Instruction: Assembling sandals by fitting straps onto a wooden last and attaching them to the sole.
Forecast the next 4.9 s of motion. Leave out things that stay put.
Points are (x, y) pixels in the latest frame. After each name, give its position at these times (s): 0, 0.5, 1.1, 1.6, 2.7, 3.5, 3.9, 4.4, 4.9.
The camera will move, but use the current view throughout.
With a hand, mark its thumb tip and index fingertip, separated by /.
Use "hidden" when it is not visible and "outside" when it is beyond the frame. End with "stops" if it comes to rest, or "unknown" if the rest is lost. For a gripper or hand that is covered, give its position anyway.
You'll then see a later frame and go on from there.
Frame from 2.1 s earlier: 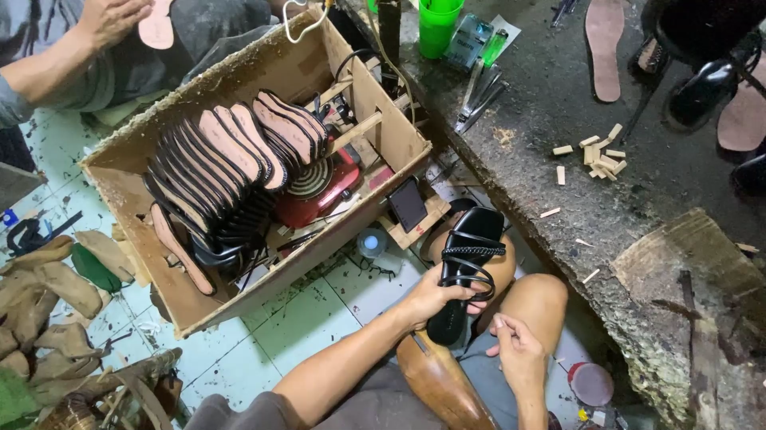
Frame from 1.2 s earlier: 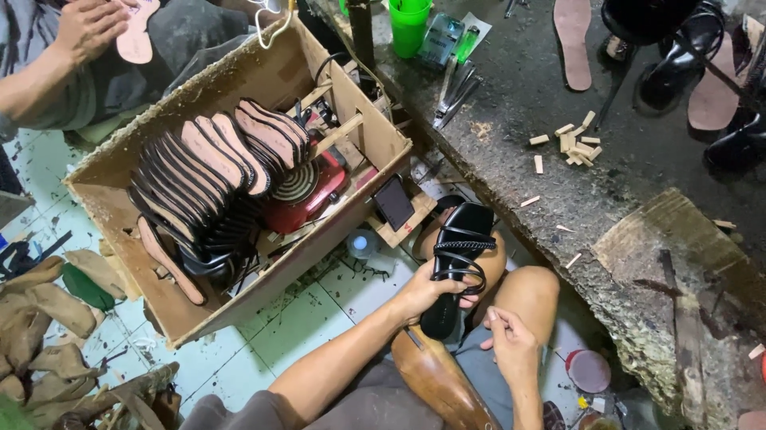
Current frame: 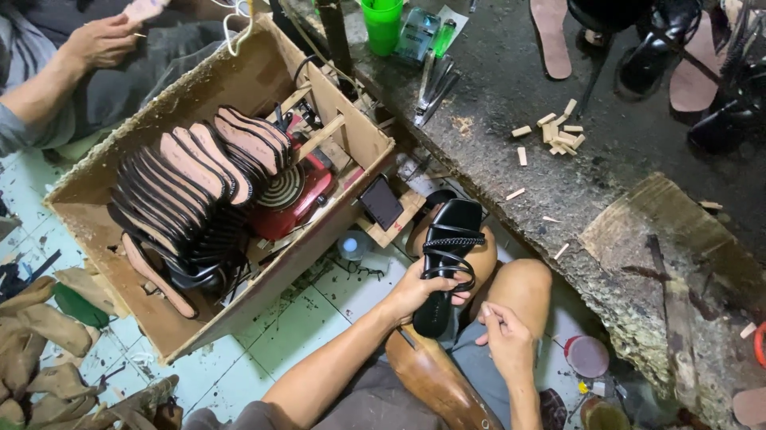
black strappy sandal: (446, 266) (446, 265) (446, 265) (444, 266) (448, 251) (467, 237) (452, 248) (473, 275) (506, 232)
left hand: (457, 283)/(460, 269) (456, 283)/(460, 271) (457, 283)/(460, 270) (457, 283)/(459, 272) (460, 296)/(457, 257) (460, 303)/(463, 270) (454, 282)/(452, 269) (457, 312)/(461, 291) (471, 322)/(482, 284)
right hand: (485, 311)/(481, 307) (484, 311)/(480, 305) (484, 311)/(480, 305) (485, 312)/(481, 307) (479, 320)/(468, 311) (451, 324)/(450, 309) (449, 319)/(443, 314) (509, 295)/(509, 283) (474, 326)/(480, 302)

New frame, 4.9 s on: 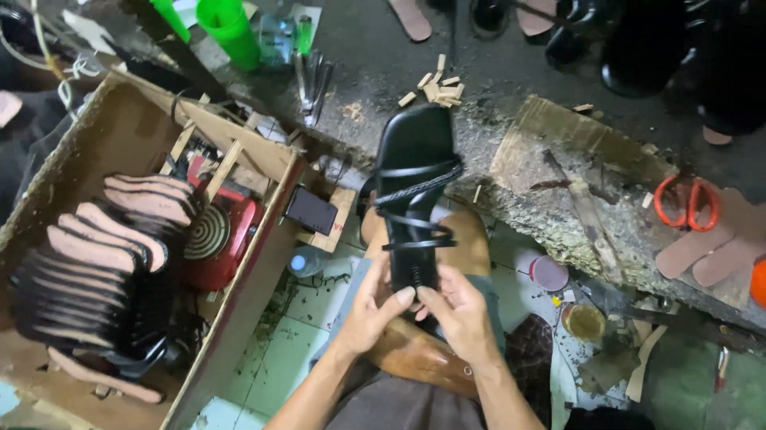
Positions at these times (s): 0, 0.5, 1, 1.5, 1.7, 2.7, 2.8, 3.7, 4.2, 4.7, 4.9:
wooden shoe last: (421, 356) (421, 356) (421, 356) (421, 356) (421, 356) (421, 356) (421, 356) (421, 356) (421, 356) (418, 349) (448, 316)
black insole with tan underside: hidden hidden hidden (270, 130) (314, 199) (364, 233) (362, 232) (371, 237) (356, 253) (339, 279) (358, 279)
pink outsole: hidden hidden outside (325, 165) (354, 236) (406, 246) (404, 249) (420, 249) (561, 145) (563, 127) (563, 127)
black braided strap: hidden hidden hidden (256, 195) (294, 254) hidden hidden hidden (522, 120) stops
pair of long black straps: hidden hidden hidden hidden hidden (374, 229) (372, 228) (394, 225) (534, 202) (530, 155) (530, 155)
left hand: (411, 290)/(411, 252) (430, 322)/(438, 308) (425, 318)/(433, 304) (319, 253)/(359, 242) (282, 224)/(359, 203) (381, 249)/(394, 227) (380, 251)/(384, 225) (391, 252)/(401, 227) (321, 236)/(377, 225) (317, 249)/(349, 232) (352, 242)/(370, 246)
right hand: (420, 292)/(420, 268) (521, 17)/(510, 23) outside (339, 254)/(342, 251) (369, 294)/(365, 296) (403, 291)/(419, 252) (402, 296)/(414, 258) (414, 294)/(423, 270) (537, 187)/(554, 176) (438, 378)/(442, 334) (469, 333)/(467, 311)

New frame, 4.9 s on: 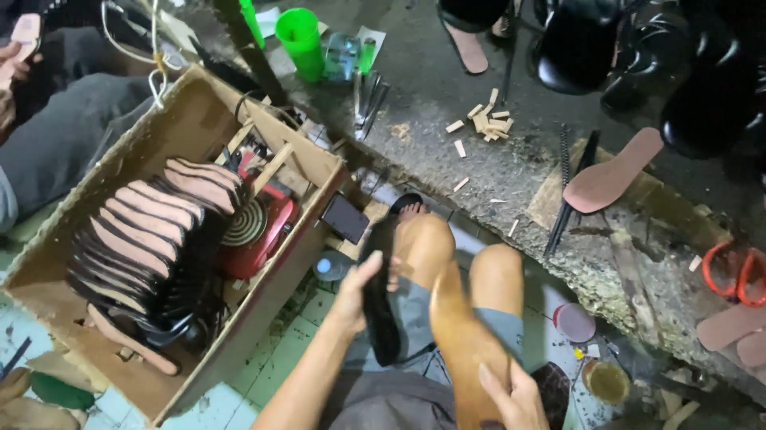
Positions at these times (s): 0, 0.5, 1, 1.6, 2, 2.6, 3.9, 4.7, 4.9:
wooden shoe last: (467, 346) (430, 284) (455, 271) (482, 275) (497, 294) (448, 305) (446, 307) (443, 284) (447, 292)
black insole with tan underside: (381, 293) (417, 312) (439, 292) (444, 292) (479, 297) (394, 345) (406, 357) (383, 236) (386, 234)
wooden-handled hammer: (630, 265) (630, 265) (630, 265) (630, 265) (630, 265) (703, 265) (701, 284) stops
left hand: (380, 256)/(397, 263) (382, 258)/(419, 251) (374, 279)/(369, 274) (381, 277)/(378, 262) (447, 330)/(481, 269) (420, 335)/(427, 286) (442, 334)/(437, 275) (418, 259)/(454, 246) (434, 282)/(450, 253)
right hand: (484, 368)/(484, 346) (444, 351)/(463, 325) (499, 310)/(512, 286) (503, 305)/(514, 285) (470, 329)/(471, 311) (691, 289)/(722, 289) (500, 329)/(484, 319) (445, 401)/(485, 335) (423, 367)/(468, 344)

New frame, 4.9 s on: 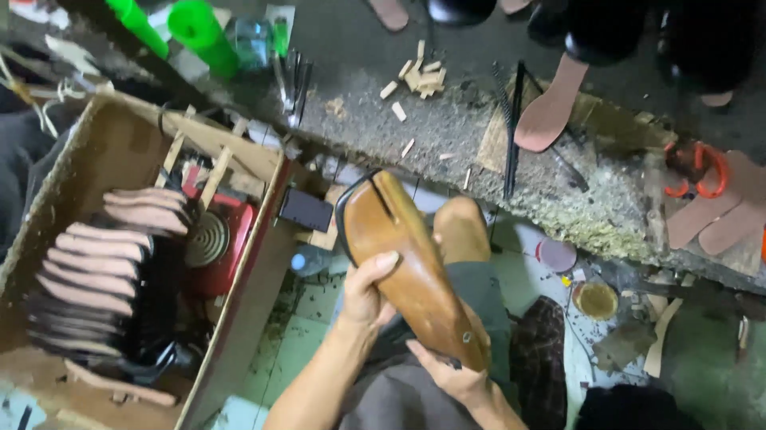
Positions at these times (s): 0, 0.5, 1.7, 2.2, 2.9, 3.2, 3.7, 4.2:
wooden shoe last: (409, 265) (415, 276) (472, 320) (472, 320) (472, 320) (472, 320) (472, 320) (444, 361)
black insole with tan underside: (342, 221) hidden hidden hidden (430, 368) (430, 368) (430, 368) (463, 281)
thin black strap: (535, 84) (535, 84) (535, 84) (578, 127) (512, 243) (491, 280) (485, 294) (455, 330)
left hand: (392, 260)/(406, 226) (399, 272)/(424, 240) (484, 208)/(489, 186) (538, 148)/(525, 119) (507, 249)/(511, 241) (460, 272)/(456, 282) (438, 283)/(435, 287) (398, 302)/(410, 295)
right hand: (411, 340)/(447, 308) (426, 352)/(456, 318) (577, 128)/(587, 123) (571, 184)/(569, 172) (519, 305)/(509, 293) (515, 304)/(510, 307) (501, 302)/(504, 307) (496, 321)/(487, 313)

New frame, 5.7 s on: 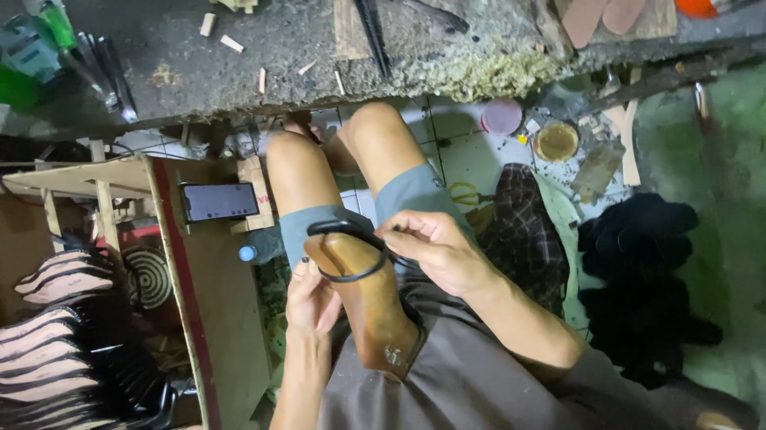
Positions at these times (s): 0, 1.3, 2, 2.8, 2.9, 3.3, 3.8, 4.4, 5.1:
wooden shoe last: (369, 299) (398, 277) (401, 281) (327, 216) (321, 214) (324, 214) (327, 221) (341, 218) (353, 223)
black insole with tan underside: (347, 229) (365, 275) (368, 277) (326, 212) (320, 210) (323, 210) (324, 218) (337, 217) (333, 220)
thin black strap: (354, 276) (395, 237) (396, 241) (295, 190) (296, 190) (298, 190) (301, 196) (314, 191) (343, 186)
wooden-handled hammer: (548, 26) (548, 26) (548, 26) outside (510, 2) (531, 247) (380, 198) (440, 244) (510, 27)
left hand: (317, 263)/(324, 250) (367, 233)/(371, 228) (370, 226)/(380, 227) (343, 181)/(298, 171) (336, 174)/(291, 173) (350, 203)/(302, 178) (353, 200)/(307, 178) (361, 208)/(319, 183) (293, 180)/(321, 170)
right hand: (384, 230)/(374, 232) (422, 240)/(422, 175) (414, 245)/(420, 183) (525, 3)/(543, 4) (508, 33)/(521, 29) (394, 218)/(401, 222) (381, 216)/(402, 217) (378, 225)/(393, 226) (445, 141)/(443, 133)

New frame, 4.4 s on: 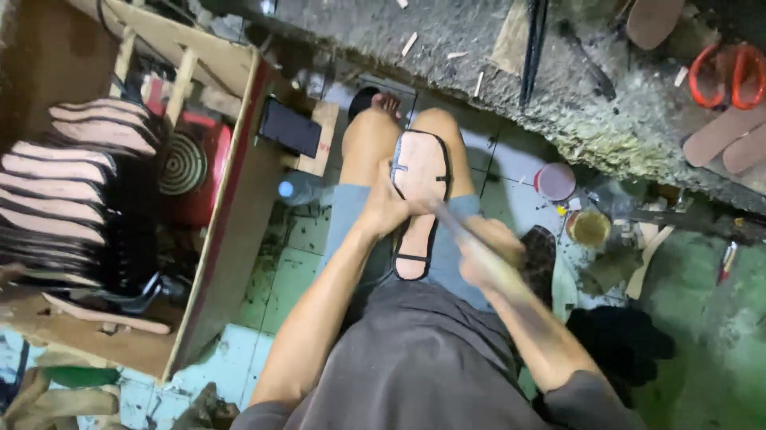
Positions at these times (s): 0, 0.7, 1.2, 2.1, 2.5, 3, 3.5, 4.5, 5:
wooden shoe last: (418, 205) (433, 216) (432, 199) (445, 282) (446, 272) (460, 243) (467, 240) (481, 246) (481, 246)
thin black strap: (401, 168) (435, 177) (417, 153) (438, 224) (445, 216) (471, 203) (476, 202) (491, 203) (491, 203)
black braided strap: outside outside outside outside outside outside outside (516, 70) (483, 153)
pair of long black straps: (533, 54) (533, 54) (533, 54) (533, 54) (533, 54) outside outside (662, 3) (662, 3)
wooden-handled hammer: (497, 272) (664, 117) stops
left hand: (439, 205)/(405, 162) (395, 150)/(416, 152) (389, 143)/(430, 143) (435, 241)/(454, 247) (448, 234)/(460, 243) (461, 222)/(460, 248) (455, 208)/(445, 180) (445, 169)/(437, 147) (447, 149)/(454, 141)
right hand: (452, 229)/(463, 236) (562, 187)/(568, 179) (422, 265)/(457, 200) (457, 224)/(462, 232) (465, 200)/(466, 205) (507, 22)/outside (579, 30)/(592, 15) (536, 99)/(527, 98) (545, 194)/(532, 197)

